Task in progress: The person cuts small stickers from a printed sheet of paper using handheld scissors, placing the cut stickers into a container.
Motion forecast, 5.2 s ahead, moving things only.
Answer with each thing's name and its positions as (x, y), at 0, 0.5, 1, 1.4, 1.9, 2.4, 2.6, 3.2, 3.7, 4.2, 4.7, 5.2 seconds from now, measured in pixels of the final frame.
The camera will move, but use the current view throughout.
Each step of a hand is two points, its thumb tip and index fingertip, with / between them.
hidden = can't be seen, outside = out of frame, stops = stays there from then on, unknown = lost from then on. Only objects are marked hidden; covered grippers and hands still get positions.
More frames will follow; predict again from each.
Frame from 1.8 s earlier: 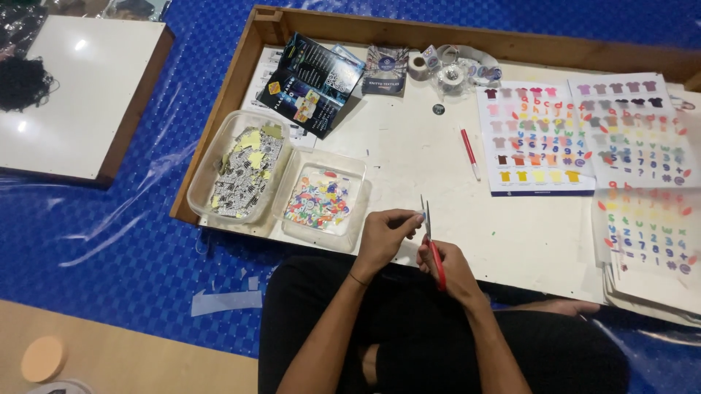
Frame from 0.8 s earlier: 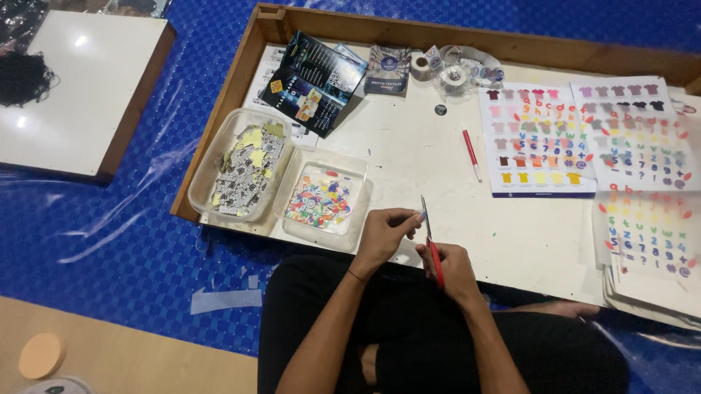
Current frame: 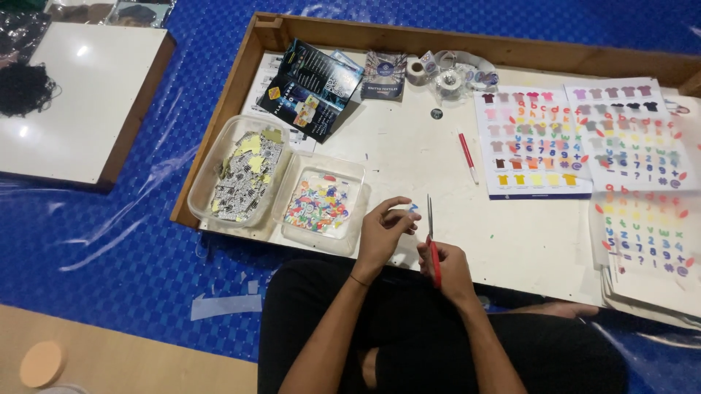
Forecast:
red-handled scissors: (433, 244) (443, 238) (429, 245) (430, 244) (429, 245) (427, 245) (426, 245) (460, 240) (467, 236) (431, 244) stops
small blue sticker piece: (414, 207) (412, 213) (418, 213) (424, 220) (421, 218) (417, 217) (414, 215) (429, 225) (416, 222) (421, 219) stops
left hand: (414, 218)/(410, 204) (411, 218)/(413, 210) (418, 216)/(413, 211) (424, 224)/(419, 219) (421, 221)/(418, 217) (418, 220)/(415, 216) (414, 217)/(411, 214) (428, 226)/(425, 222) (414, 224)/(417, 219) (419, 220)/(416, 217) (427, 223)/(421, 219) (429, 225)/(421, 219)
right hand: (414, 243)/(421, 270) (425, 234)/(425, 257) (413, 244)/(417, 264) (415, 242)/(417, 265) (412, 243)/(421, 274) (412, 245)/(426, 277) (409, 249)/(426, 278) (434, 235)/(435, 235) (446, 235)/(450, 234) (417, 241)/(413, 261) (421, 241)/(415, 267) (421, 239)/(417, 269)

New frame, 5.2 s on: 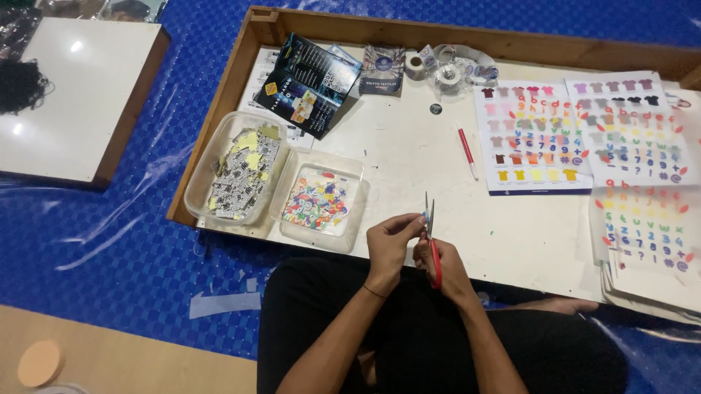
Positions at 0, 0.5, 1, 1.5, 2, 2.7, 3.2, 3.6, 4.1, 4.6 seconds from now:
red-handled scissors: (430, 240) (432, 240) (431, 239) (429, 241) (426, 241) (454, 232) (461, 232) (435, 239) stops
right hand: (420, 235)/(416, 264) (421, 235)/(416, 264) (416, 237)/(420, 270) (412, 241)/(423, 273) (412, 243)/(425, 272) (430, 228)/(429, 239) (434, 230)/(434, 237) (418, 241)/(417, 257) (417, 237)/(419, 267) (421, 235)/(417, 268)

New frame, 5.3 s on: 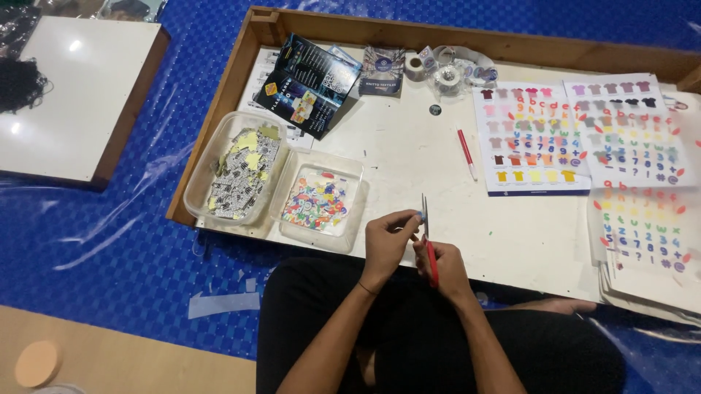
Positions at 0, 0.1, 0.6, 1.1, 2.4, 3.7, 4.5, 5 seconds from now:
left hand: (418, 219)/(420, 213) (418, 218)/(417, 209) (419, 217)/(416, 202) (420, 218)/(413, 205) (420, 218)/(416, 206) (425, 219)/(421, 210) (420, 221)/(409, 202) (415, 222)/(390, 202)

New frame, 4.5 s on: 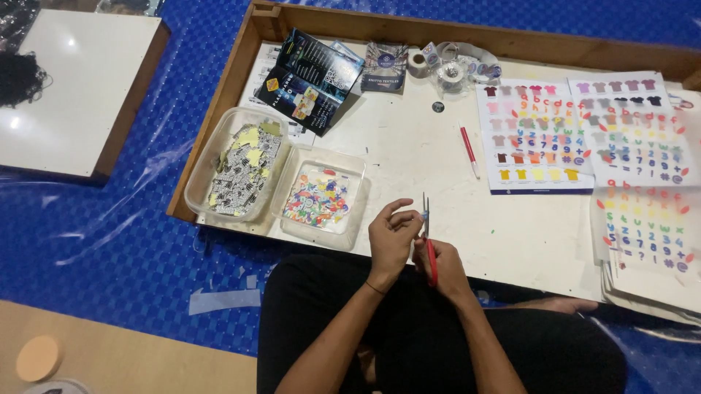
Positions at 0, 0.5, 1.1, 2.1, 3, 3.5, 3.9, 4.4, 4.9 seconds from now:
red-handled scissors: (427, 240) (426, 242) (426, 244) (424, 246) (461, 225) (464, 231) (466, 229) (466, 230) (437, 235)
small blue sticker piece: (424, 216) (422, 218) (421, 220) (419, 223) (429, 227) (433, 228) (433, 228) (434, 230) (420, 207)
left hand: (421, 220)/(411, 201) (416, 221)/(391, 200) (413, 223)/(392, 200) (411, 226)/(394, 202) (424, 231)/(430, 224) (429, 229)/(429, 222) (428, 231)/(427, 227) (430, 231)/(428, 230) (414, 210)/(414, 210)
right hand: (416, 236)/(419, 270) (416, 240)/(417, 268) (413, 246)/(420, 271) (409, 248)/(423, 275) (433, 232)/(436, 235) (440, 234)/(440, 242) (438, 232)/(439, 241) (438, 233)/(438, 240) (424, 244)/(423, 247)

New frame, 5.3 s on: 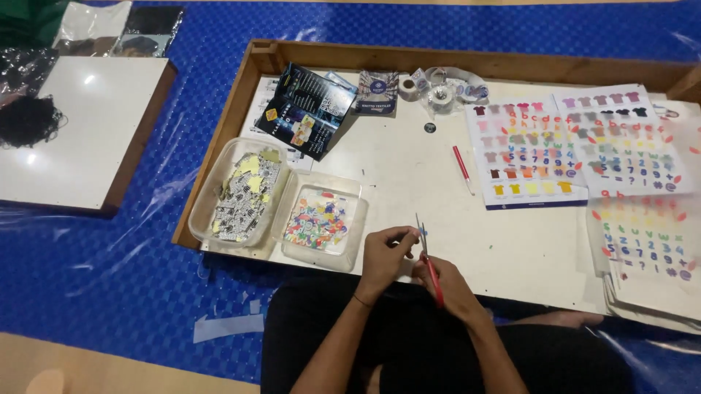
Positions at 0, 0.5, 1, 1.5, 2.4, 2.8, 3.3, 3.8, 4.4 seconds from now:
right hand: (413, 257)/(415, 281) (419, 258)/(420, 284) (416, 262)/(424, 288) stops

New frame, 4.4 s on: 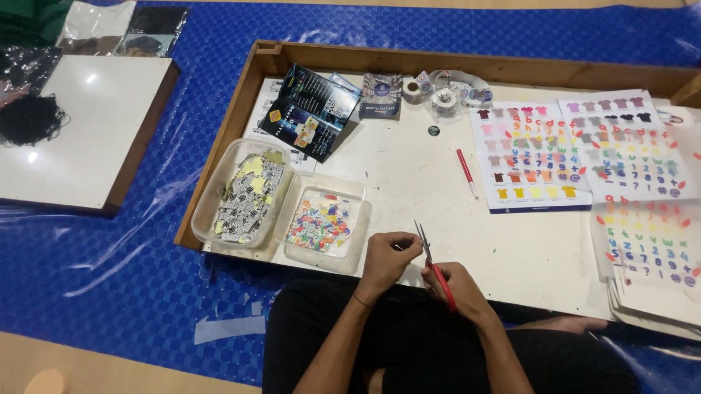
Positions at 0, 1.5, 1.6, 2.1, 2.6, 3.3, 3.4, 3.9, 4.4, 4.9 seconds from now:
red-handled scissors: (432, 264) (429, 262) (429, 263) (469, 250) stops
small blue sticker piece: (425, 244) (425, 237) (416, 232) (436, 245) stops
left hand: (419, 246)/(421, 241) (419, 240)/(421, 242) (411, 235)/(415, 237) (429, 247)/(432, 246) (435, 252)/(439, 241) (434, 249)/(437, 244) (435, 250)/(435, 245) (437, 245)/(434, 244) (436, 244)/(433, 245) (425, 236)/(422, 220)
right hand: (422, 266)/(429, 292) (416, 262)/(422, 290) (414, 266)/(424, 291) (444, 251)/(442, 255) stops

